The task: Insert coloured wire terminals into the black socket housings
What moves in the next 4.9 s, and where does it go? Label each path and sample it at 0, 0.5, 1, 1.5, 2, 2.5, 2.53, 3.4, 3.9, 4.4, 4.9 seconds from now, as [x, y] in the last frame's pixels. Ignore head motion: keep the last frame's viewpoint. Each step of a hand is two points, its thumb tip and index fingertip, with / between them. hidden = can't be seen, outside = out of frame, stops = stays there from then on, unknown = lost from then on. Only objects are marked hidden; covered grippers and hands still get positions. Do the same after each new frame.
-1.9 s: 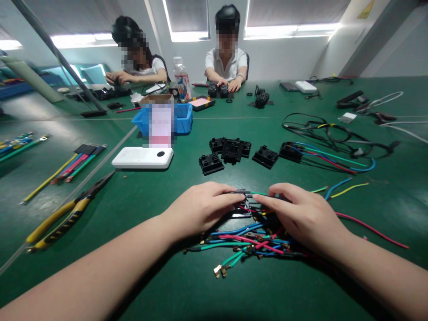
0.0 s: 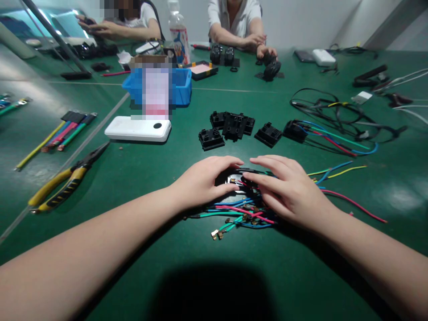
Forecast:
black socket housing with coloured wires: [237, 181] [239, 179] [237, 179] [228, 173] [231, 174] [232, 173] [232, 173] [233, 172] [233, 172] [234, 169] [234, 168]
left hand: [237, 188]/[243, 165] [236, 189]/[238, 170] [229, 188]/[242, 171] [232, 184]/[237, 160] [233, 185]/[241, 163] [235, 184]/[240, 162] [235, 184]/[241, 162] [230, 188]/[246, 158] [229, 186]/[244, 157] [230, 183]/[244, 157] [230, 181]/[242, 155]
right hand: [262, 189]/[245, 177] [261, 190]/[251, 170] [253, 188]/[245, 156] [240, 186]/[230, 163] [242, 186]/[235, 164] [241, 185]/[234, 167] [242, 185]/[234, 167] [245, 184]/[235, 162] [243, 185]/[235, 162] stops

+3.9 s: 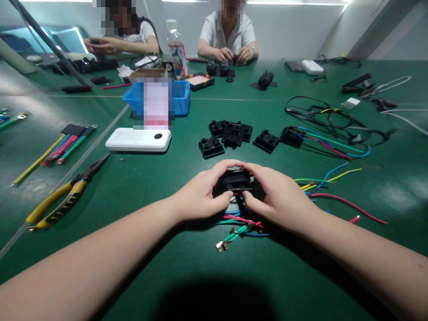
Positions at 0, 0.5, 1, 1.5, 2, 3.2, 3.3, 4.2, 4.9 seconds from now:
black socket housing with coloured wires: [235, 181] [236, 178] [235, 177] [233, 177] [232, 189] [239, 189] [238, 188] [237, 185] [235, 175]
left hand: [231, 195]/[245, 166] [232, 192]/[245, 166] [232, 190]/[243, 164] [235, 182]/[240, 167] [231, 179]/[232, 179] [237, 194]/[246, 183] [237, 193]/[243, 181] [234, 186]/[245, 179] [213, 175]/[226, 166]
right hand: [245, 193]/[237, 171] [245, 191]/[237, 170] [244, 190]/[236, 168] [255, 187]/[247, 165] [270, 187]/[264, 183] [273, 187]/[268, 182] [274, 187]/[266, 180] [276, 198]/[271, 199] [271, 200]/[265, 200]

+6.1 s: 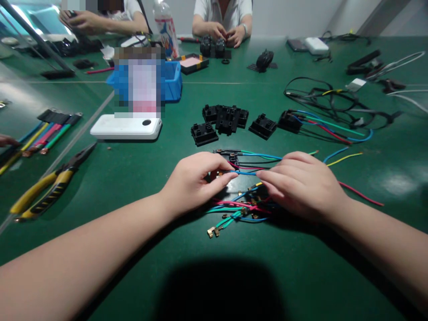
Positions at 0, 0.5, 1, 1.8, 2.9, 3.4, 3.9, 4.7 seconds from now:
black socket housing with coloured wires: [226, 160] [226, 160] [226, 160] [226, 160] [226, 160] [226, 163] [228, 172] [228, 172]
blue wire with terminal: [249, 173] [246, 181] [254, 185] [249, 186] [250, 175] [253, 167] stops
left hand: [235, 177]/[231, 175] [241, 186]/[240, 183] [241, 191]/[249, 186] [235, 190]/[243, 188] [233, 184]/[247, 172] [226, 168]/[226, 146] [223, 175]/[230, 161] [224, 175]/[234, 159]
right hand: [266, 184]/[256, 178] [269, 190]/[253, 183] [271, 193]/[261, 190] [265, 191]/[258, 189] [269, 185]/[250, 179] [270, 179]/[259, 173] [268, 177]/[263, 176] [267, 178]/[262, 176]

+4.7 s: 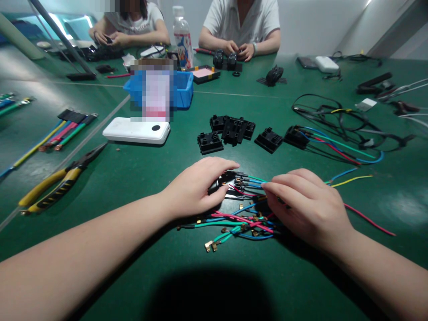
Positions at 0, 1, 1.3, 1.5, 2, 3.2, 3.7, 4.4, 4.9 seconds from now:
blue wire with terminal: [257, 184] [257, 184] [257, 184] [257, 184] [262, 184] stops
left hand: [227, 188]/[238, 171] [229, 187]/[238, 187] [229, 188]/[239, 187] [229, 188]/[238, 187] [230, 188]/[238, 186] [229, 188]/[240, 185] [230, 188]/[239, 185] [229, 189]/[244, 185] [230, 191]/[244, 187]
right hand: [270, 195]/[266, 192] [271, 194]/[264, 191] [271, 193]/[263, 190] [271, 193]/[263, 190] [269, 195]/[253, 188] stops

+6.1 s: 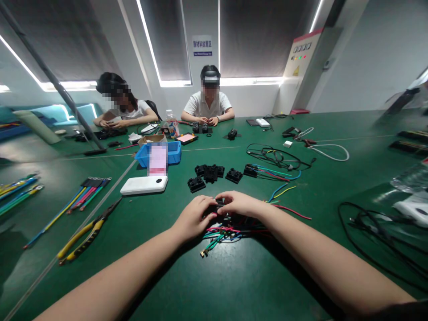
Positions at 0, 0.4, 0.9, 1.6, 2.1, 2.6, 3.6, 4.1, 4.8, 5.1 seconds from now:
right hand: [217, 214]/[212, 204] [221, 218]/[214, 206] [224, 219]/[213, 210] [222, 218]/[214, 210] [222, 218]/[215, 210] [224, 221]/[215, 210] [218, 220]/[213, 208] stops

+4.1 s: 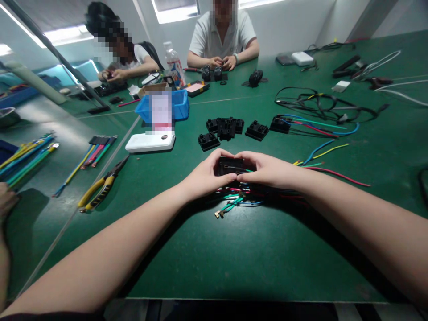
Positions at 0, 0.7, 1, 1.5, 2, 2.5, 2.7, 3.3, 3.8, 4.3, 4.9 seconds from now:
black socket housing with coloured wires: [231, 167] [232, 167] [230, 167] [230, 167] [230, 168] [229, 167] [229, 168] [222, 167] [224, 173] stops
left hand: [238, 178]/[235, 161] [235, 178]/[233, 162] [233, 174]/[232, 162] [235, 175]/[231, 163] [236, 179]/[231, 163] [234, 174]/[231, 163] [234, 172]/[230, 163] [227, 168]/[225, 160] [229, 181]/[229, 169] stops
right hand: [236, 179]/[229, 166] [238, 181]/[229, 167] [238, 181]/[229, 168] [238, 182]/[227, 168] [238, 180]/[228, 168] [238, 181]/[227, 168] [238, 180]/[226, 166] [237, 173]/[226, 163] [246, 176]/[229, 172] [248, 176]/[230, 170] [246, 183]/[227, 174]

